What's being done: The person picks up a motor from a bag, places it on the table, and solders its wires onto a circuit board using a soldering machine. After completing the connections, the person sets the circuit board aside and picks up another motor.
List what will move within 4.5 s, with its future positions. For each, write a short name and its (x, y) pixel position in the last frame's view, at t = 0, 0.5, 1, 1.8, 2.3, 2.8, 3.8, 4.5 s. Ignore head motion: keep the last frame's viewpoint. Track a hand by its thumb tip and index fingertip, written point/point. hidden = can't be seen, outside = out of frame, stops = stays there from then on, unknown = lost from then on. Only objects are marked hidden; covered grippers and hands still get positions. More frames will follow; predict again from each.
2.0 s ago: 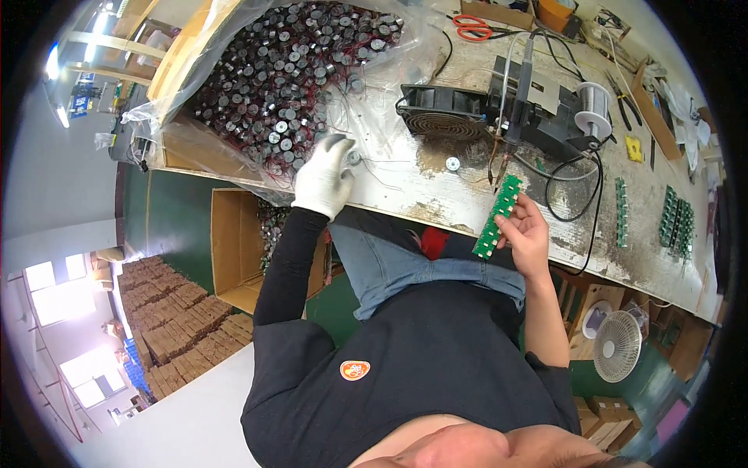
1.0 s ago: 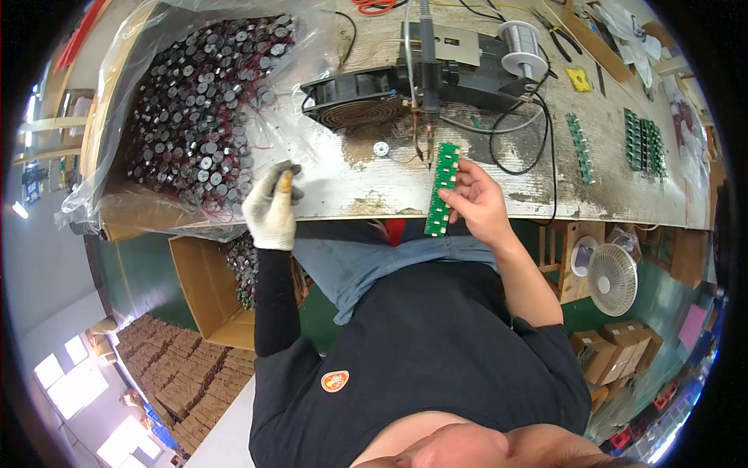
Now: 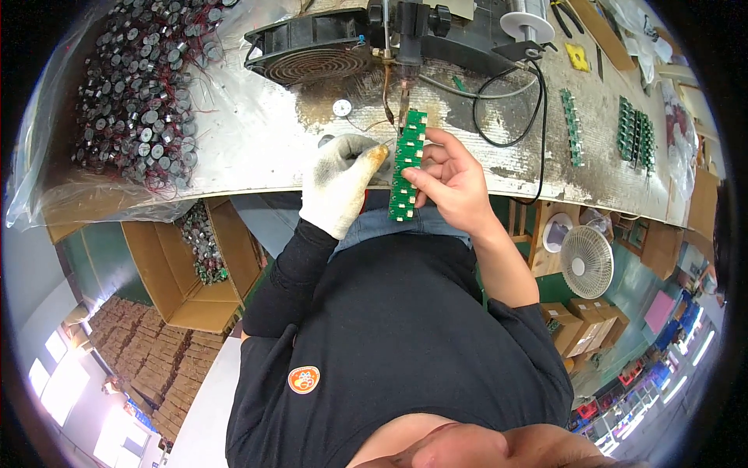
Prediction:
green circuit board strip: (408, 166) (407, 164) (405, 164) (406, 168) (401, 168) (419, 149) stops
left hand: (377, 151)/(378, 153) (380, 146)/(384, 149) (376, 146)/(377, 148) (378, 147)/(377, 146) (379, 151)/(376, 149) (210, 125)/(199, 116) (220, 62)/(218, 54) (229, 80)/(221, 75)
right hand: (411, 173)/(416, 134) (411, 172)/(419, 133) (408, 172)/(415, 134) (408, 176)/(417, 138) (404, 176)/(414, 138) (419, 159)/(430, 118) stops

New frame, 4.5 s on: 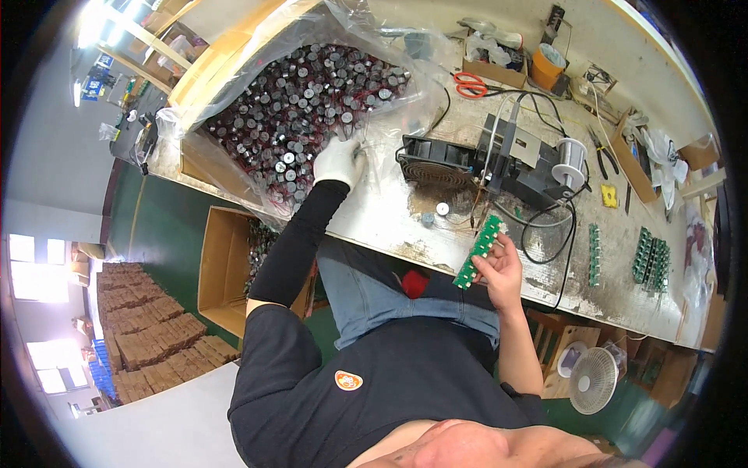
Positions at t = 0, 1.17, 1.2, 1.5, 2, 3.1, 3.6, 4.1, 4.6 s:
left hand: (361, 154)/(356, 148) (379, 200)/(377, 193) (384, 206)/(383, 198) (435, 246)/(432, 242) (456, 244)/(457, 245) (456, 243)/(457, 242) (457, 244)/(456, 244) (456, 245)/(457, 244) (418, 237)/(410, 218)
right hand: (476, 259)/(490, 232) (477, 259)/(494, 230) (476, 259)/(493, 230) (470, 266)/(491, 232) (469, 271)/(487, 234) (467, 271)/(487, 233) (467, 271)/(485, 234) (468, 272)/(486, 234) (471, 266)/(491, 233)

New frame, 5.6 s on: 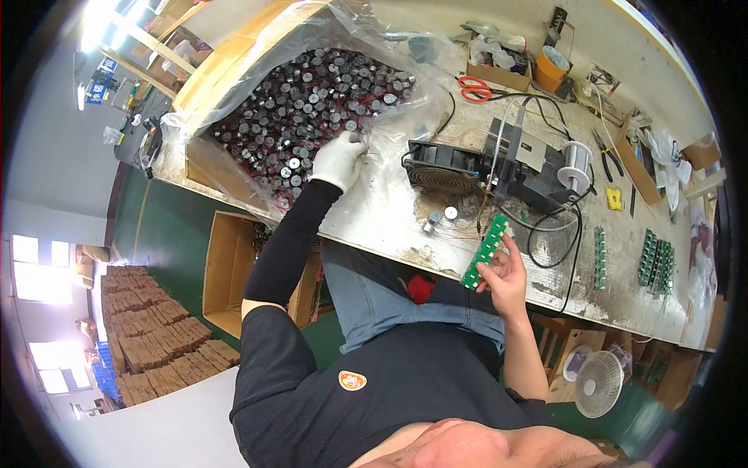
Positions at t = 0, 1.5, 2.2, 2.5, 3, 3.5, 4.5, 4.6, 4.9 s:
left hand: (360, 158)/(362, 153) (462, 255)/(460, 256) (464, 248)/(464, 251) (463, 251)/(463, 255) (463, 246)/(463, 248) (465, 243)/(464, 246) (358, 143)/(351, 135) (358, 136)/(352, 130) (371, 129)/(363, 130)

